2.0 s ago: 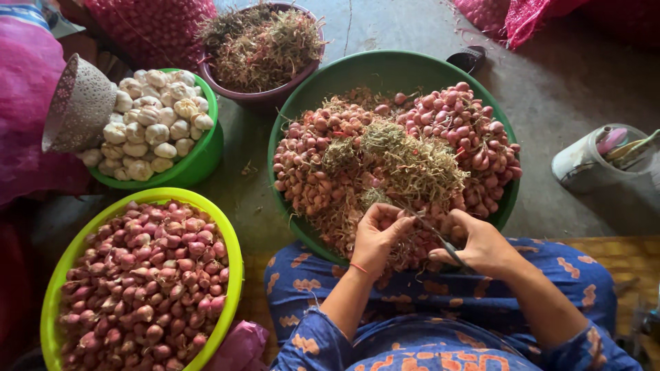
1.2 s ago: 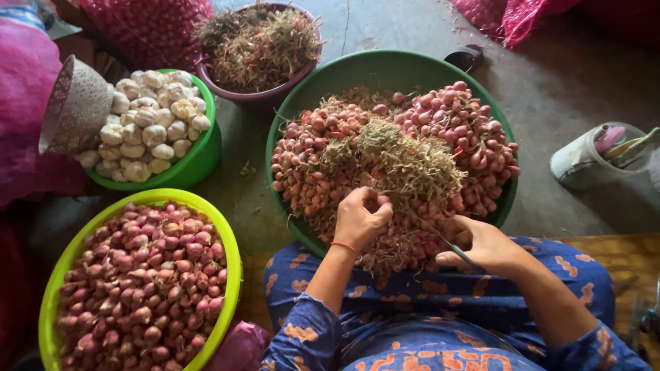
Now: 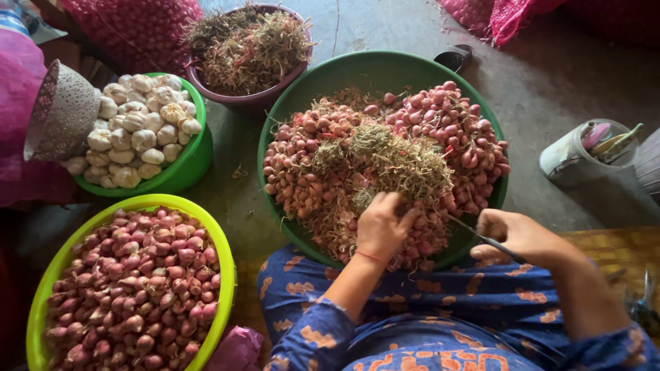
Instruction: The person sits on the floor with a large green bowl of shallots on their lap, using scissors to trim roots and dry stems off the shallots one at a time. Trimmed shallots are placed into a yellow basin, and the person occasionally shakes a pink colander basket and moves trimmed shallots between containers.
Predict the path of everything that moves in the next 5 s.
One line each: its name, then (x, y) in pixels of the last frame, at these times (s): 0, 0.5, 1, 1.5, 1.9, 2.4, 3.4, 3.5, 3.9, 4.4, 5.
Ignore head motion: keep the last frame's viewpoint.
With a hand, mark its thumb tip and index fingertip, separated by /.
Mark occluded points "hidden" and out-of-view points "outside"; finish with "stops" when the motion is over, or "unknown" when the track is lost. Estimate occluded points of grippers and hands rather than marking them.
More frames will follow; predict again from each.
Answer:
scissors with dark handles: (485, 239) (453, 230) (446, 234) (458, 250) (431, 245) (336, 236) (440, 146) (443, 138) (447, 158) (434, 221) (453, 213)
bunch of dry shallot stems with red tie: (402, 165) (398, 168) (395, 170) (393, 169) (393, 169) (393, 169) (406, 140) (408, 135) (408, 158) (405, 161) (408, 155)
left hand: (415, 211)/(404, 205) (410, 211)/(404, 207) (405, 215)/(401, 214) (381, 217)/(383, 217) (378, 222)/(377, 219) (307, 218)/(310, 218) (374, 201)/(373, 190) (381, 197)/(379, 184) (393, 195)/(389, 190) (394, 203)/(384, 197) (415, 192)/(398, 185)
right hand: (473, 254)/(483, 240) (435, 241)/(437, 225) (429, 245)/(421, 210) (448, 266)/(450, 241) (417, 258)/(427, 243) (326, 254)/(325, 223) (420, 142)/(426, 124) (422, 138)/(426, 126) (428, 154)/(446, 138) (419, 230)/(421, 216) (436, 219)/(443, 206)

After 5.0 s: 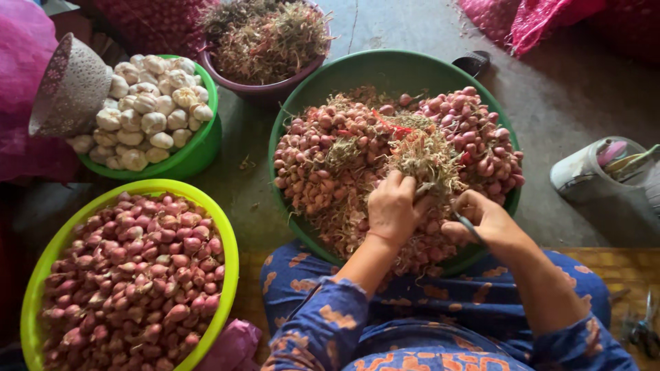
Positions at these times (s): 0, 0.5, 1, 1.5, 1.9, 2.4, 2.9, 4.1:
scissors with dark handles: (464, 222) (449, 218) (447, 221) (456, 234) (476, 230) (459, 233) (468, 233) (457, 208)
handful of trimmed shallots: hidden hidden (386, 205) (388, 219) (388, 209) (387, 199) (392, 205) (392, 175)
left hand: (427, 197)/(411, 189) (417, 201)/(405, 193) (412, 204)/(406, 194) (377, 200)/(384, 197) (422, 199)/(409, 195) (409, 199)/(403, 196) (413, 205)/(407, 204) (410, 176)/(405, 175)
right hand: (446, 227)/(454, 214) (435, 228)/(428, 196) (434, 233)/(429, 209) (440, 245)/(443, 227) (461, 241)/(465, 224) (442, 239)/(436, 208) (450, 242)/(457, 229) (442, 219)/(445, 213)

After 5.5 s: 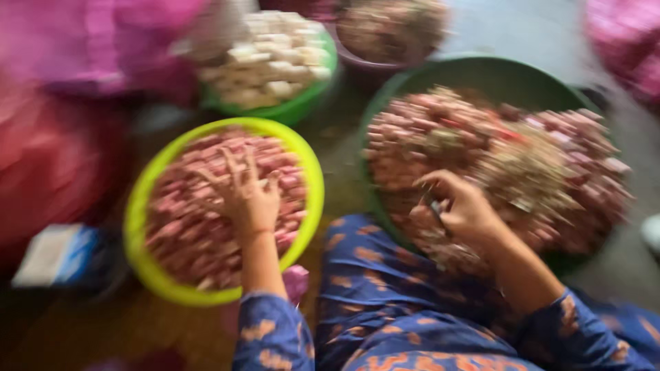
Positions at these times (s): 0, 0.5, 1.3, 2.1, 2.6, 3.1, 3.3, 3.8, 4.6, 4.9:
scissors with dark handles: (435, 209) (582, 284) (534, 250) (558, 236) (542, 232) (523, 260) (537, 253) (465, 169) (489, 140) (490, 191)
bunch of dry shallot stems with red tie: (524, 175) (529, 173) (513, 170) (513, 158) (509, 169) (503, 171) (503, 171) (469, 138) (433, 161) (425, 163)
left hand: (279, 174)/(254, 148) (520, 230)/(506, 210) (490, 223)/(479, 219) (502, 200)/(493, 191) (488, 220)/(489, 216) (477, 226)/(480, 228) (474, 226)/(477, 223) (399, 198)/(409, 191) (426, 184)/(410, 147) (413, 183)/(404, 159)
right hand: (415, 212)/(417, 185) (558, 287)/(566, 268) (513, 255)/(519, 245) (532, 235)/(550, 214) (516, 233)/(530, 215) (498, 264)/(510, 253) (512, 254)/(525, 237) (468, 162)/(474, 145) (488, 145)/(479, 146) (480, 209)/(501, 199)

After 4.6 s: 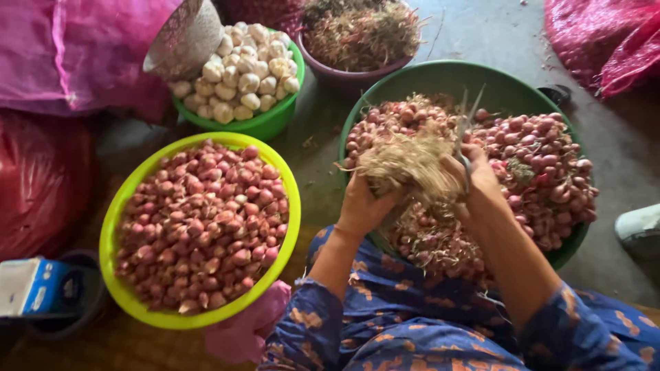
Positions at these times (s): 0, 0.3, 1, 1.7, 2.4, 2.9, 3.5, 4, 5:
scissors with dark handles: (461, 144) (466, 193) (468, 202) stops
bunch of dry shallot stems with red tie: (410, 167) (403, 169) (415, 190) (411, 174) (360, 21) (367, 33) stops
yellow basin of shallots: (200, 229) (200, 229) (200, 229) (200, 229) (200, 229) (200, 229) (211, 214) (193, 203) (157, 202)
left hand: (404, 190)/(387, 155) (392, 189)/(382, 166) (397, 194)/(414, 184) (403, 181)/(408, 168) (351, 126)/(342, 106) (319, 147)/(316, 127) (246, 262)/(222, 247) (227, 240)/(198, 227) (293, 262)/(281, 234)
right hand: (461, 149)/(453, 150) (458, 210)/(477, 200) (464, 199)/(464, 154) (410, 207)/(440, 146) (364, 53)/(366, 15) (352, 144)/(339, 119) (290, 234)/(294, 193) (250, 218)/(252, 184) (335, 247)/(326, 234)

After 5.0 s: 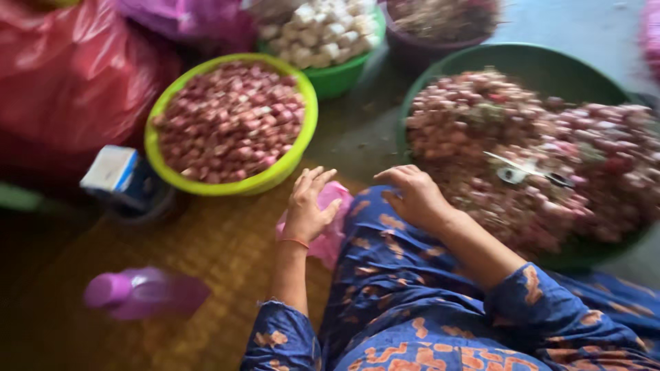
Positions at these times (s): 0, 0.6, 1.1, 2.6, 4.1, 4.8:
left hand: (341, 199)/(337, 170) (432, 220)/(439, 207) (450, 237)/(461, 225) (345, 140)/(350, 135) outside outside
right hand: (385, 193)/(378, 179) (463, 205)/(463, 188) (434, 220)/(426, 201) (431, 178)/(441, 175) outside outside

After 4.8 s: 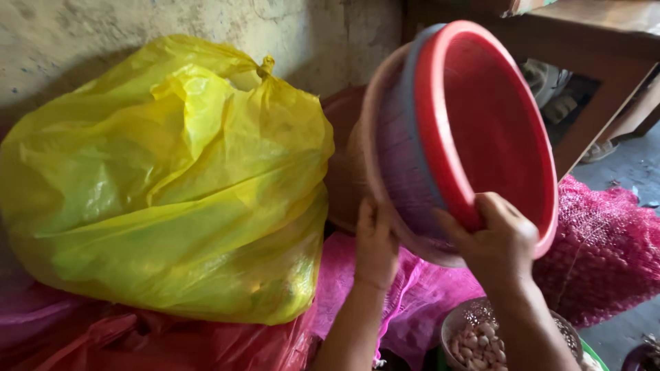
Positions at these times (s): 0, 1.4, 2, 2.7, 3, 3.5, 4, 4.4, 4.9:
pink colander basket: (412, 170) (388, 173) outside outside outside hidden outside outside outside
red plastic basin: (490, 134) hidden hidden outside outside hidden hidden hidden hidden
left hand: (388, 204)/(389, 202) (286, 307)/(295, 274) outside outside outside outside outside outside outside
right hand: (440, 212)/(470, 217) (496, 271)/(480, 227) outside outside outside unknown

